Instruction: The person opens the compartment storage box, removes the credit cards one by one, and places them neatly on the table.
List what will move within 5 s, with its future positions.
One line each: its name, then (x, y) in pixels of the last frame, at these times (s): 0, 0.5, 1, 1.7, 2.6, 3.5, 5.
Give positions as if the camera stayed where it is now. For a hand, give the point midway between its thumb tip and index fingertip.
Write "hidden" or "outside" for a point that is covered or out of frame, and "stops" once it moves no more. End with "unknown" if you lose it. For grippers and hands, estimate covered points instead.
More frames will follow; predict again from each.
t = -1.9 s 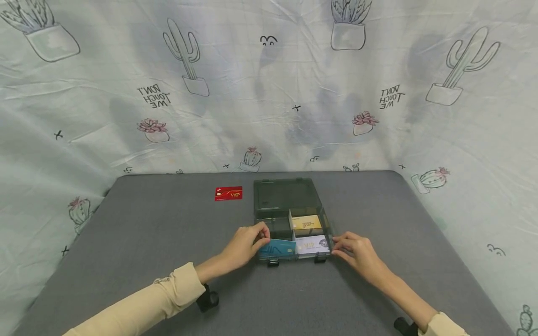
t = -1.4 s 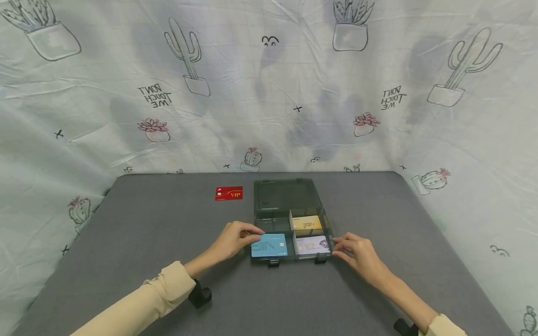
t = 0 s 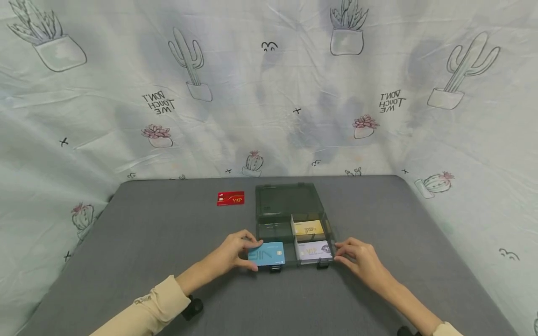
light blue VIP card: (266, 254) (265, 252) (257, 245) (231, 232) (217, 228) (226, 219) (231, 213)
left hand: (257, 257) (258, 256) (249, 247) (223, 236) (209, 231) (219, 221) (224, 215)

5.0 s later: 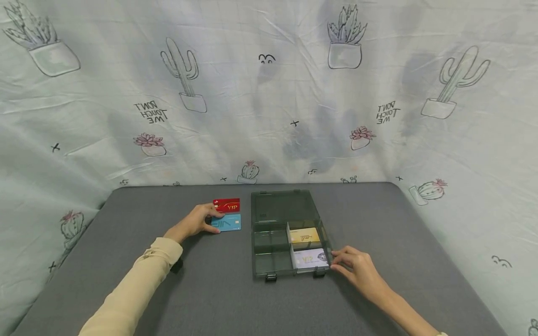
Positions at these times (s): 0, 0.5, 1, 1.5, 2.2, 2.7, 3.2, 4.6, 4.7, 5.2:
left hand: (218, 225) (216, 227) (216, 229) (215, 229) (214, 228) (211, 225) (223, 228) (274, 239) (277, 240) (289, 239)

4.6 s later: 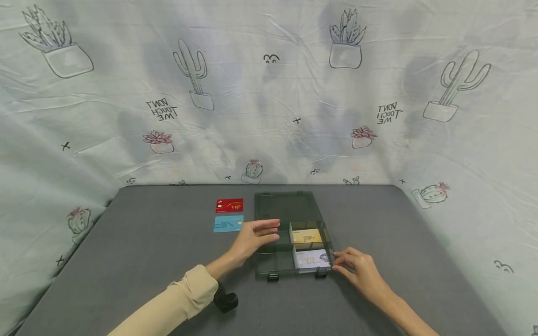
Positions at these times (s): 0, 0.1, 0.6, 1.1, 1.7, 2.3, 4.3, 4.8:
left hand: (277, 231) (280, 232) (292, 233) (293, 235) (297, 235) unknown

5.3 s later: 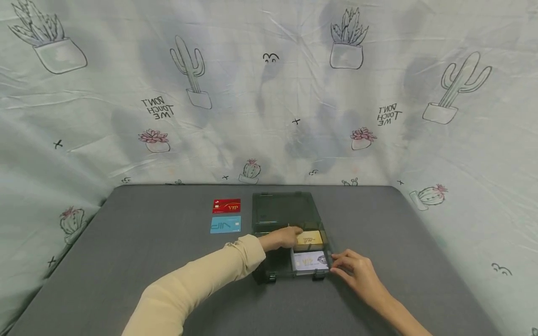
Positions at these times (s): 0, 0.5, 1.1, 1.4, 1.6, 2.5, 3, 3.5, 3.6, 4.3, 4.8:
yellow VIP card: (307, 238) (307, 237) (307, 228) (306, 235) (304, 240) (301, 244) (300, 241) (296, 242) (295, 242) (290, 244) (287, 237)
left hand: (298, 239) (298, 238) (298, 223) (297, 229) (296, 237) (294, 243) (292, 242) (288, 242) (287, 242) (283, 245) (280, 239)

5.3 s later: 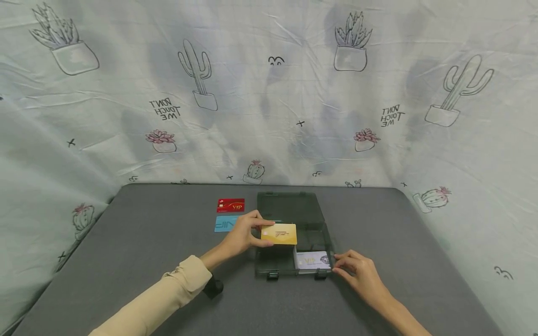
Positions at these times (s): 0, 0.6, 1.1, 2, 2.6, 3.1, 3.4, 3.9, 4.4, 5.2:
yellow VIP card: (279, 234) (265, 236) (254, 241) (230, 245) (216, 243) (208, 235) (206, 229) (198, 221) (197, 217) (197, 210)
left hand: (271, 236) (257, 239) (245, 245) (220, 248) (208, 247) (200, 238) (197, 232) (189, 224) (187, 219) (187, 211)

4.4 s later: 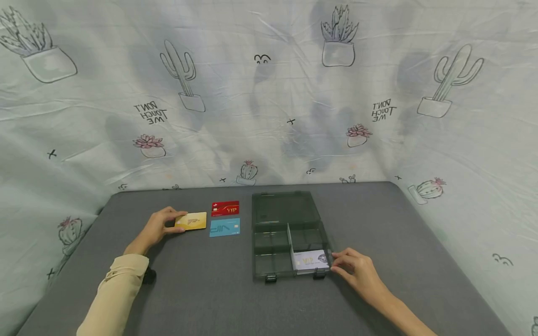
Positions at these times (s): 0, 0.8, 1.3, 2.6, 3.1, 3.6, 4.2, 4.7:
left hand: (180, 224) (180, 216) (179, 214) (181, 215) (180, 214) (179, 214) (172, 205) (185, 209)

